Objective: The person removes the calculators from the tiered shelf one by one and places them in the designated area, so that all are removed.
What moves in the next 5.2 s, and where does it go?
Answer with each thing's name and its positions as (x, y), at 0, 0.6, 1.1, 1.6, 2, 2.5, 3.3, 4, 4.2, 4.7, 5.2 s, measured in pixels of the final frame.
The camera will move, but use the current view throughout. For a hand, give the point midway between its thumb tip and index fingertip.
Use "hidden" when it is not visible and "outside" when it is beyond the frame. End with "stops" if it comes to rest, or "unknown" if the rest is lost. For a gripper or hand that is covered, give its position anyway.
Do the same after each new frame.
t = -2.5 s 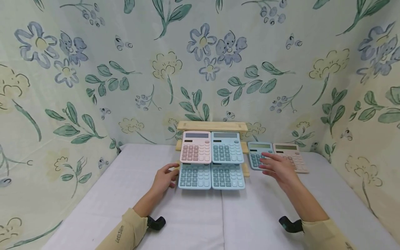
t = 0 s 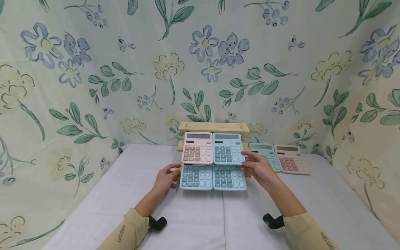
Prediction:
light blue calculator: (228, 149) (229, 149) (235, 151) (244, 152) (251, 154) (260, 156) (278, 164) (293, 169) (296, 172) (303, 178) (308, 184)
right hand: (246, 157) (248, 159) (254, 160) (264, 161) (271, 164) (280, 166) (298, 175) (316, 182) (319, 185) (327, 191) (335, 196)

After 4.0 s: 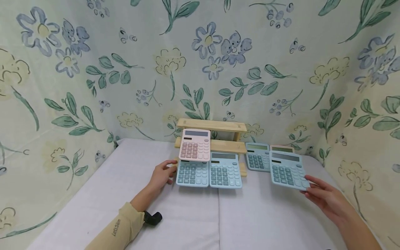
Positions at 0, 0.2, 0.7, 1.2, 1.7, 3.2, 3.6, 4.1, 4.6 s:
light blue calculator: (288, 169) (291, 172) (297, 178) (302, 184) (303, 186) (299, 181) stops
right hand: (309, 183) (312, 185) (319, 192) (327, 197) (328, 199) (322, 192) stops

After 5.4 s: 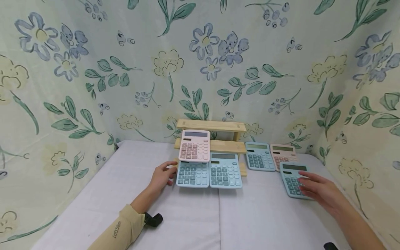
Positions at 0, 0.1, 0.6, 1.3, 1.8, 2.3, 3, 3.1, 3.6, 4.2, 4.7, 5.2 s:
right hand: (303, 177) (301, 176) (288, 171) (269, 165) (256, 161) (242, 160) (226, 155) (224, 155) (217, 154) (212, 154) stops

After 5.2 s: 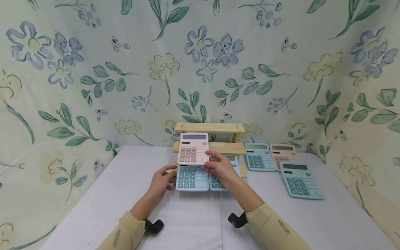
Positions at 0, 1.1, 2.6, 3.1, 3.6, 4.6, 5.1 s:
pink calculator: (194, 149) (194, 148) (205, 151) (214, 151) (226, 152) (248, 159) (258, 161)
right hand: (208, 157) (209, 157) (222, 160) (231, 160) (243, 161) (266, 169) (277, 173)

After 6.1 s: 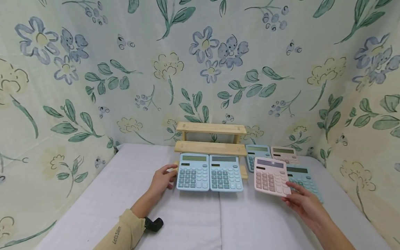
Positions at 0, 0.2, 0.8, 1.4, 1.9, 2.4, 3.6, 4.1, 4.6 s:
right hand: (291, 189) (292, 190) (291, 193) (289, 194) (290, 191) (292, 192) (302, 201) (323, 201) (332, 200)

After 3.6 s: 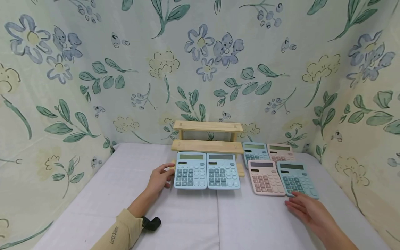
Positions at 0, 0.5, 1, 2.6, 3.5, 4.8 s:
right hand: (298, 196) (319, 197) (327, 195) unknown

